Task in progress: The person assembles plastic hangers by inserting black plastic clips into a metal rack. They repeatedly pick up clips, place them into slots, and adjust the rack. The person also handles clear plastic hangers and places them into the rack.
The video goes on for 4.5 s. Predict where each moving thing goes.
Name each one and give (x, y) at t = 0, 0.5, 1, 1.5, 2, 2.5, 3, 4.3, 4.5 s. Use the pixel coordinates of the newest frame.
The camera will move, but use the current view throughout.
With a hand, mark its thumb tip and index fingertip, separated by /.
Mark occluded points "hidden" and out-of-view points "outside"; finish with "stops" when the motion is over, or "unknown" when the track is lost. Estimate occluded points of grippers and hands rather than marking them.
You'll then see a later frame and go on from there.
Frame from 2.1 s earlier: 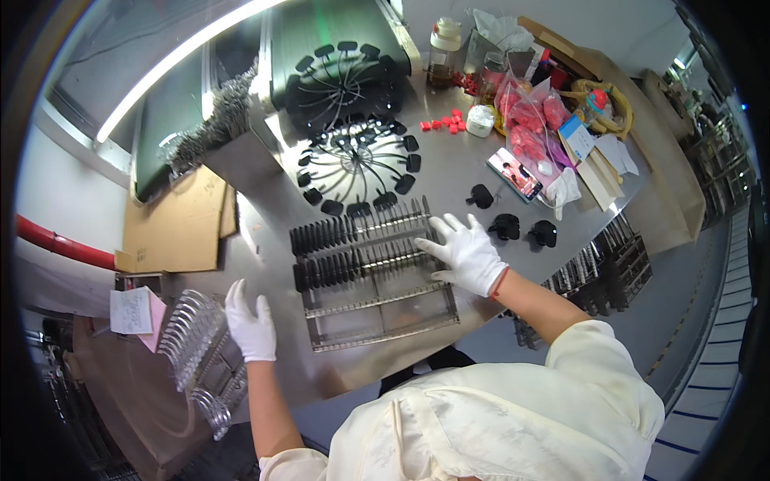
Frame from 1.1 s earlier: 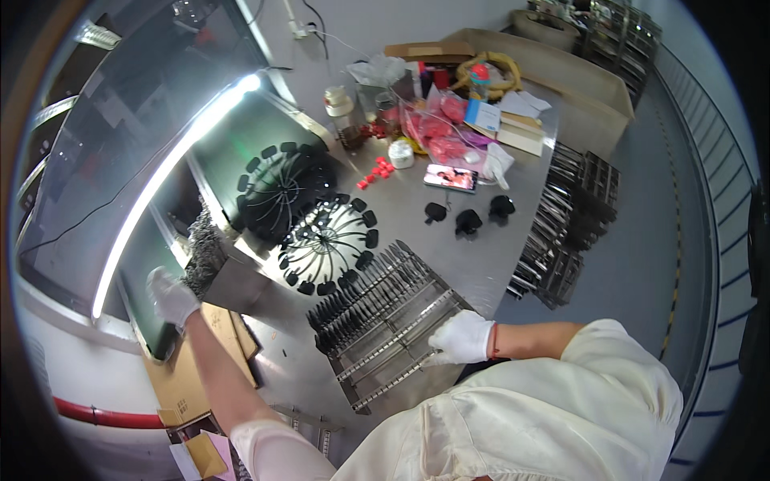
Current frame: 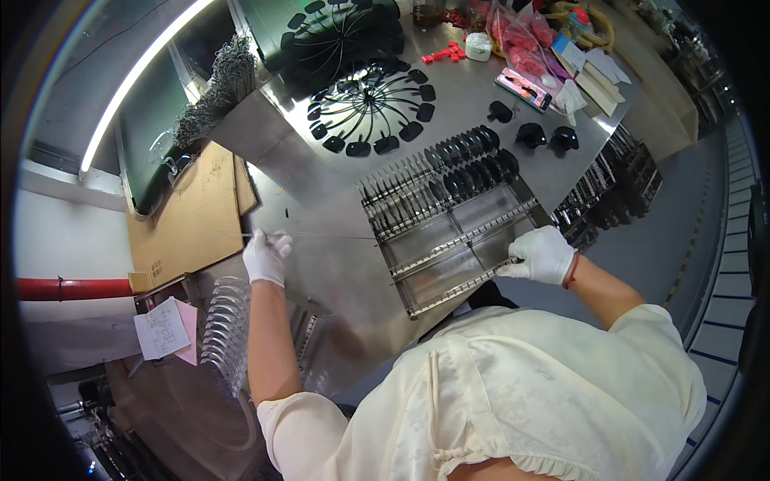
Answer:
slotted metal rack: (455, 226) (438, 222) (433, 221) (431, 215) (406, 211) (392, 218) (435, 199) (441, 211) (441, 211)
thin metal rod: (307, 236) (339, 239) (355, 230) (413, 197) hidden hidden hidden hidden hidden
stack of black lenses: (531, 135) (531, 135) (531, 135) (531, 135) (531, 135) (527, 135) (480, 253) (448, 266) (417, 250)
small stack of black lenses: hidden hidden hidden hidden hidden hidden hidden (418, 302) (360, 313)
left hand: (254, 232)/(268, 231) (316, 229)/(333, 235) (291, 240)/(300, 241) (339, 220)/(344, 219) (344, 233)/(325, 219) (346, 234)/(339, 220) (455, 239)/(461, 229) (432, 302)/(440, 288) (372, 294)/(377, 288)
right hand: (500, 274)/(523, 263) (484, 263)/(508, 252) (477, 268)/(502, 253) (474, 264)/(499, 252) (459, 137)/(458, 138) (515, 135)/(513, 131) (474, 249)/(464, 227) (468, 277)/(426, 239) (433, 265)/(406, 227)

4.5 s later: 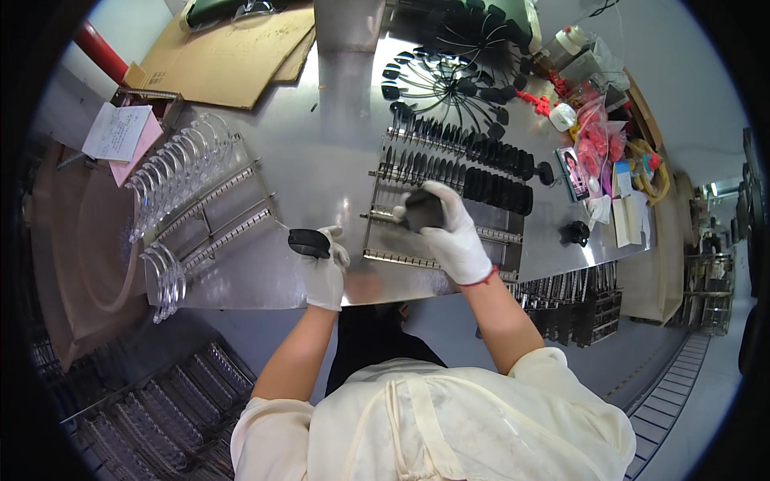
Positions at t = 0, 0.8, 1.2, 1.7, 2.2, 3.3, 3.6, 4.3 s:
small stack of black lenses: (309, 243) (320, 249) (389, 282) (433, 325) (482, 229) (464, 232) (476, 232) (483, 235)
left hand: (335, 233)/(342, 231) (335, 239)/(347, 240) (391, 251)/(401, 221) (432, 325)/(447, 320) (399, 256)/(402, 249) (383, 247)/(386, 245) (387, 249)/(390, 245) (390, 250)/(392, 245)
right hand: (425, 237)/(424, 186) (426, 247)/(425, 216) (444, 249)/(449, 209) (433, 339)/(424, 308) (465, 243)/(473, 219) (457, 247)/(457, 231) (468, 249)/(466, 232) (472, 251)/(471, 234)

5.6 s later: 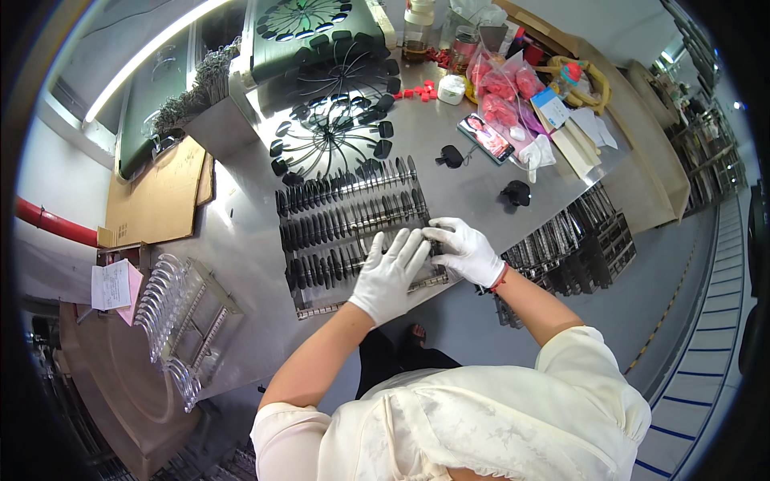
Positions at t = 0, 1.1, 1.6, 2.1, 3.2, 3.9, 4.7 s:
slotted metal rack: (359, 238) (351, 233) (356, 245) (352, 243) (369, 254) (376, 262) (362, 263)
thin metal rod: hidden hidden hidden (200, 278) (192, 274) (270, 277) (285, 281)
left hand: (424, 286)/(422, 242) (188, 92)/(186, 94) (74, 178)/(78, 173) (186, 275)/(194, 271) (171, 266)/(180, 265) (214, 258)/(224, 262) (239, 278)/(251, 276)
right hand: (435, 262)/(427, 230) (440, 274)/(440, 247) (440, 294)/(451, 268) (444, 283)/(445, 261) (463, 295)/(463, 273) (478, 289)/(475, 269) (461, 285)/(462, 263)

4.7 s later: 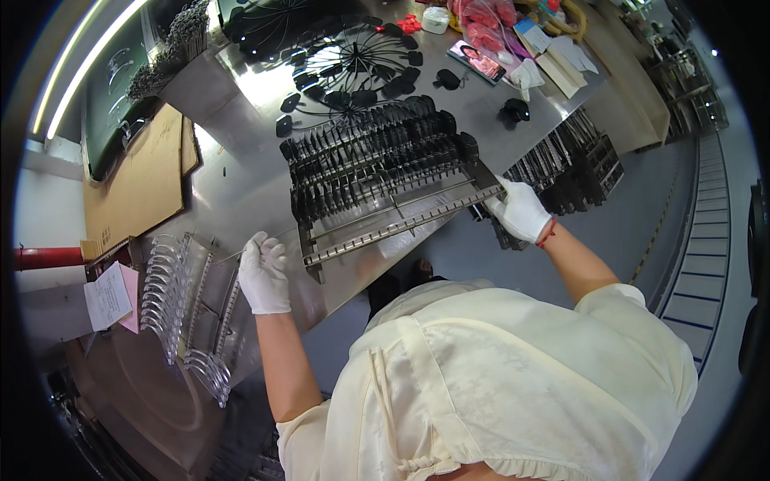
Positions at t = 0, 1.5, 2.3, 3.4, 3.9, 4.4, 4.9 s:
slotted metal rack: (387, 186) (378, 184) (382, 193) (382, 228) (386, 223) (378, 234) (412, 191)
thin metal rod: (301, 228) (362, 203) hidden hidden hidden hidden hidden
black spoked wheel of lenses: (357, 66) (357, 66) (357, 66) (358, 63) (338, 26) (297, 28) (318, 5)
black spoked wheel of lenses: (283, 14) (283, 14) (283, 14) (283, 14) (283, 14) (283, 14) (311, 17)
left hand: (249, 238)/(262, 232) (280, 232)/(286, 232) (281, 227)/(286, 230) (338, 308)/(321, 281) (342, 304)/(326, 280) (341, 309)/(327, 282) (269, 177)/(237, 161)
right hand: (486, 197)/(482, 175) (471, 210)/(466, 195) (433, 189)/(432, 170) (374, 75)/(376, 76) (354, 41)/(360, 37) (319, 33)/(318, 32) (354, 18)/outside

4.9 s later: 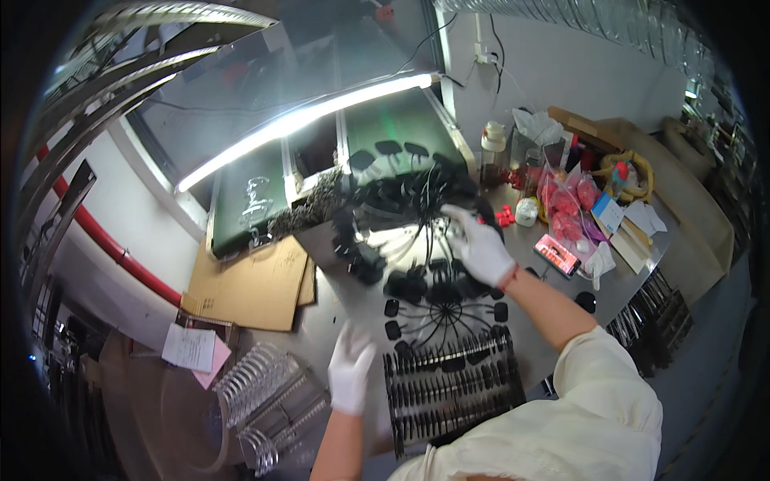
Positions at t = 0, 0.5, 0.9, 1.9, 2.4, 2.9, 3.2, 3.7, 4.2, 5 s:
black spoked wheel of lenses: (445, 315) (445, 315) (445, 315) (434, 237) (393, 285) (377, 332) (374, 391) (353, 420) (322, 435) (374, 431)
black spoked wheel of lenses: (426, 220) (396, 326) (380, 357) (306, 360) (359, 289) (360, 320) (358, 358) (337, 375) (311, 380) (351, 387)
black spoked wheel of lenses: (421, 225) (391, 323) (372, 351) (297, 362) (349, 289) (350, 313) (350, 343) (329, 355) (304, 356) (339, 365)
handful of black lenses: hidden hidden hidden hidden hidden hidden hidden (447, 246) (467, 248) (429, 302)
left hand: (370, 348)/(347, 325) (391, 339)/(374, 312) (397, 380)/(394, 334) (313, 358)/(288, 322) (390, 324)/(366, 271) (395, 334)/(370, 275) (340, 431)/(388, 328) (334, 432)/(359, 349) (334, 427)/(350, 351) (389, 393)/(410, 341)
right hand: (453, 236)/(448, 207) (430, 364)/(414, 334) (405, 367)/(399, 353) (435, 223)/(425, 231) (416, 256)/(403, 275) (391, 298)/(381, 302) (413, 268)/(399, 234) (441, 276)/(416, 259) (471, 273)/(451, 264) (428, 294)/(408, 273)

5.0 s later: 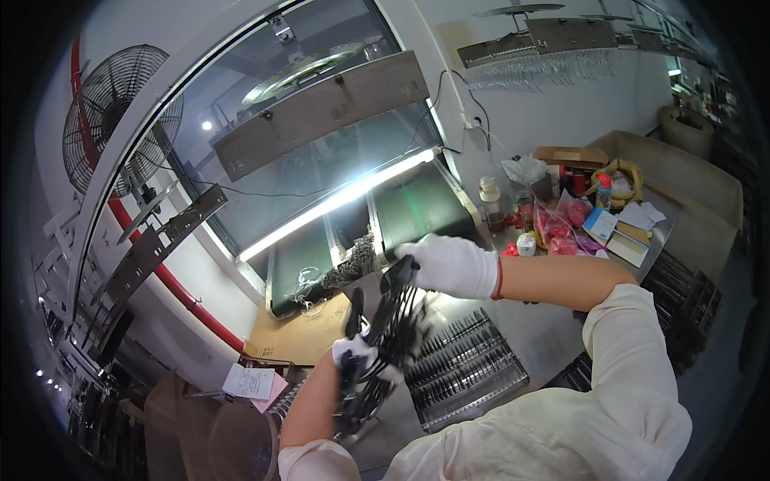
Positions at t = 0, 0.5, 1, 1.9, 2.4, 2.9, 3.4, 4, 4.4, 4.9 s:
black spoked wheel of lenses: (379, 345) (381, 332) (385, 321) (361, 316) (388, 314) (397, 314) (402, 313) (441, 310) (455, 317) (467, 315)
black spoked wheel of lenses: (377, 348) (379, 335) (383, 324) (360, 317) (387, 316) (396, 315) (401, 314) (439, 312) (453, 319) (466, 318)
black spoked wheel of lenses: (374, 349) (377, 336) (382, 325) (359, 319) (387, 317) (395, 317) (400, 316) (437, 313) (452, 320) (464, 319)
handful of black lenses: (403, 269) (424, 252) (493, 286) (531, 298) (537, 291) stops
handful of black lenses: hidden hidden hidden hidden hidden (454, 320) (465, 337) (473, 355) (479, 368) (487, 386)
left hand: (400, 350)/(417, 322) (394, 325)/(410, 323) (403, 341)/(403, 300) (377, 316)/(362, 291) (392, 335)/(388, 287) (397, 314)/(408, 296) (411, 307)/(415, 293) (460, 311)/(431, 279) (476, 319)/(434, 264) (479, 329)/(461, 274)
right hand: (416, 279)/(404, 268) (457, 270)/(433, 266) (497, 295)/(485, 293) (533, 298)/(529, 297) (447, 313)/(439, 282) (444, 331)/(440, 318) (453, 346)/(449, 335) (457, 353)/(447, 347) (468, 350)/(455, 354) (462, 378)/(453, 373)

